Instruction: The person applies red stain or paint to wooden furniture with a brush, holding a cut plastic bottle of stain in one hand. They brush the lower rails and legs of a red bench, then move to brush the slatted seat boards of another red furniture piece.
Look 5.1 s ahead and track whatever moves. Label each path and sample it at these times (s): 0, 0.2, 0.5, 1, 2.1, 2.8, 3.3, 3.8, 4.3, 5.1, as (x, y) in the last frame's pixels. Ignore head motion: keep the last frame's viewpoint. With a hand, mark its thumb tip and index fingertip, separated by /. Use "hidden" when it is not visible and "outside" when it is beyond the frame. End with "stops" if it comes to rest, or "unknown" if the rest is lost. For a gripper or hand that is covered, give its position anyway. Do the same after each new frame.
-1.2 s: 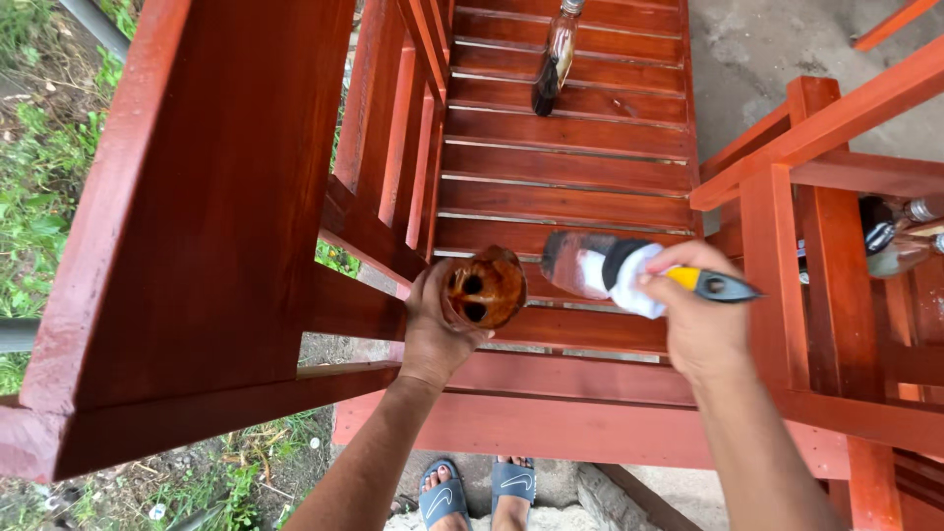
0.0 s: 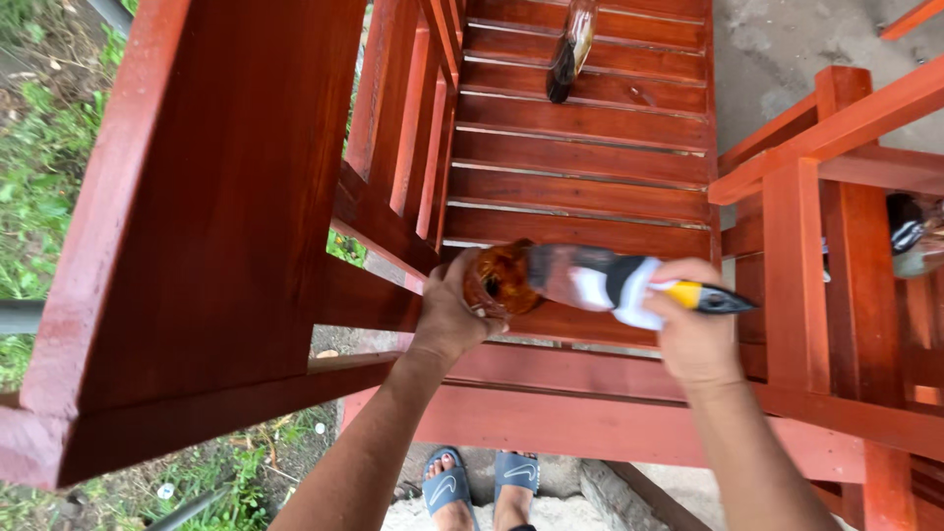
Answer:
cut plastic bottle of stain: (500, 282) (490, 274) (486, 270) (494, 262) (535, 239) (521, 221) (509, 219) (519, 214) (538, 214) (531, 220)
paintbrush with yellow-black handle and white wrap: (634, 288) (619, 307) (489, 341) (485, 346) (521, 337) (518, 331) (479, 344) (470, 351) (611, 359) (628, 350)
left hand: (503, 324)/(473, 249) (489, 316)/(455, 244) (487, 315)/(452, 239) (498, 308)/(458, 229) (537, 289)/(496, 214) (524, 273)/(484, 192) (513, 268)/(469, 189) (523, 260)/(481, 187) (544, 263)/(504, 186) (534, 268)/(495, 190)
right hand: (637, 300)/(648, 284) (632, 303)/(631, 290) (491, 336)/(488, 325) (485, 344)/(484, 335) (521, 332)/(520, 325) (518, 327)/(519, 317) (475, 350)/(474, 343) (462, 353)/(462, 340) (613, 359)/(603, 358) (630, 346)/(627, 340)

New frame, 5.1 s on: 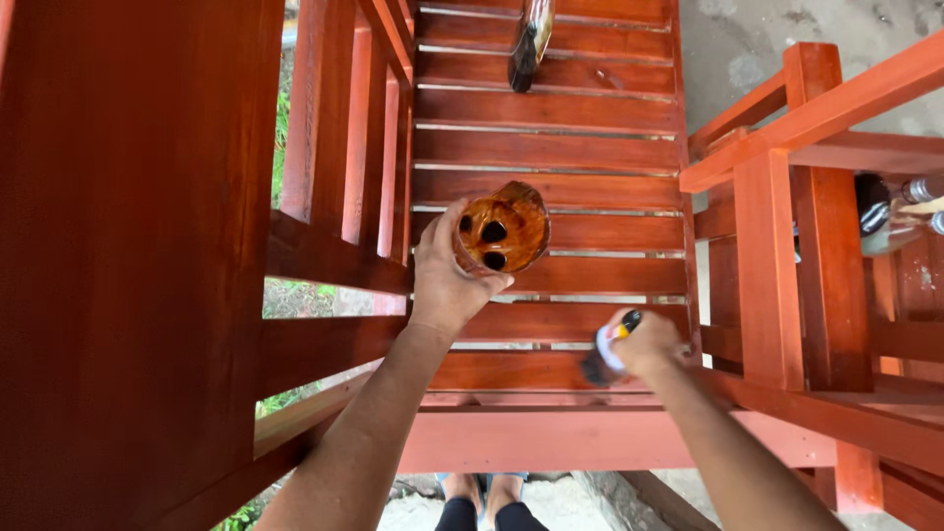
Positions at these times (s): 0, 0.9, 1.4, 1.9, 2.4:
paintbrush with yellow-black handle and white wrap: (611, 345) (652, 330) (551, 340) (525, 340) (672, 338)
right hand: (612, 341)/(609, 335) (660, 330)/(658, 322) (553, 344)/(554, 325) (525, 334)/(523, 326) (670, 332)/(679, 314)

